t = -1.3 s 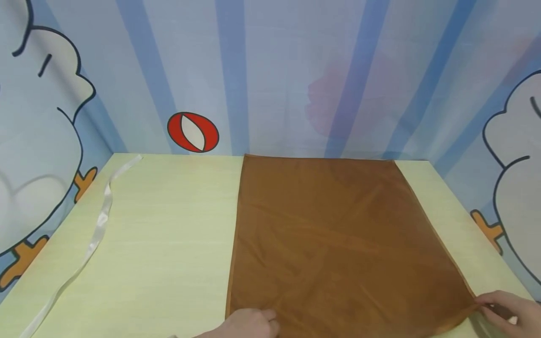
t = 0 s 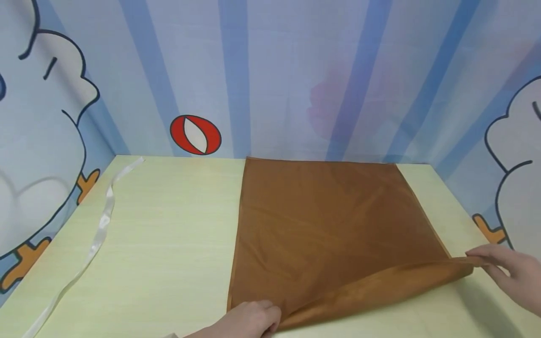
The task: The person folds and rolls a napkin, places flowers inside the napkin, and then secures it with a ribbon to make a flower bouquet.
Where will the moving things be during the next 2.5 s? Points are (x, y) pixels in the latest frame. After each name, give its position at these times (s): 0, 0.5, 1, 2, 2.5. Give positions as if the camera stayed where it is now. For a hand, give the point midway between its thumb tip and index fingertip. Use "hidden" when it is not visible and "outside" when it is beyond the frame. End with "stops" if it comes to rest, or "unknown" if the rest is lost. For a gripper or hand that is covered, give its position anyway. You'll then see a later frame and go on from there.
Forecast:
brown cloth napkin: (335, 238) (331, 236) (324, 236) (312, 227) hidden
left hand: (268, 320) (262, 317) (257, 319) (247, 309) unknown
right hand: (457, 254) (438, 220) (408, 187) (354, 142) unknown

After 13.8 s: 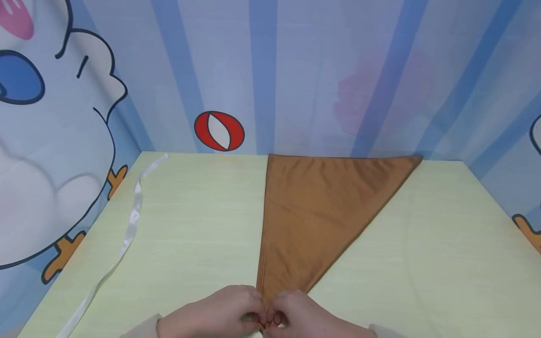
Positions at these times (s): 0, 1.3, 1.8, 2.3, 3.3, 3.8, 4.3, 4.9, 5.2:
left hand: (261, 314) (263, 308) (265, 307) (267, 305) (268, 302) (271, 298) (270, 297) (273, 295) (274, 293)
right hand: (267, 316) (270, 313) (273, 312) (275, 311) (273, 314) (278, 308) (280, 305) stops

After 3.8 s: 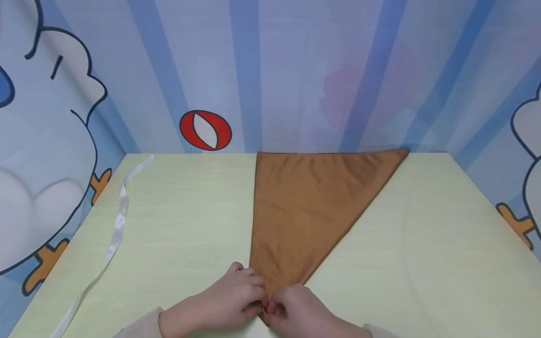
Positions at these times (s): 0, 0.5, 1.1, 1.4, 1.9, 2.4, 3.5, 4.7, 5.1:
left hand: (262, 298) (261, 297) (263, 295) (264, 293) (264, 292) (265, 291) (268, 286) (269, 277) (269, 277)
right hand: (269, 307) (271, 304) (268, 305) (270, 302) (271, 300) (272, 298) (272, 297) (277, 286) (279, 285)

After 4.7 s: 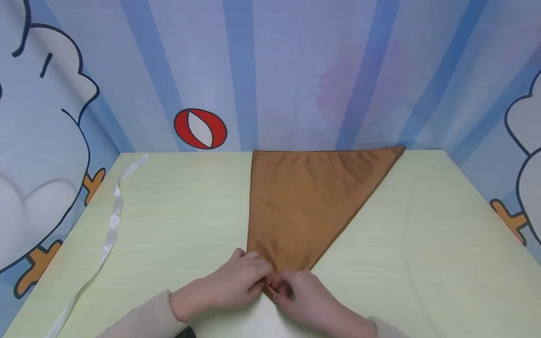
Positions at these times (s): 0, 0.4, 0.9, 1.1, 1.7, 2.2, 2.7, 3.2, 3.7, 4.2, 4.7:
left hand: (265, 276) (265, 276) (265, 277) (267, 276) (269, 272) (266, 272) (269, 270) (271, 267) (273, 264) (273, 264) (275, 261)
right hand: (273, 284) (275, 284) (277, 285) (276, 288) (280, 283) (282, 281) (279, 277) (281, 275) (283, 272) (283, 275) (285, 271)

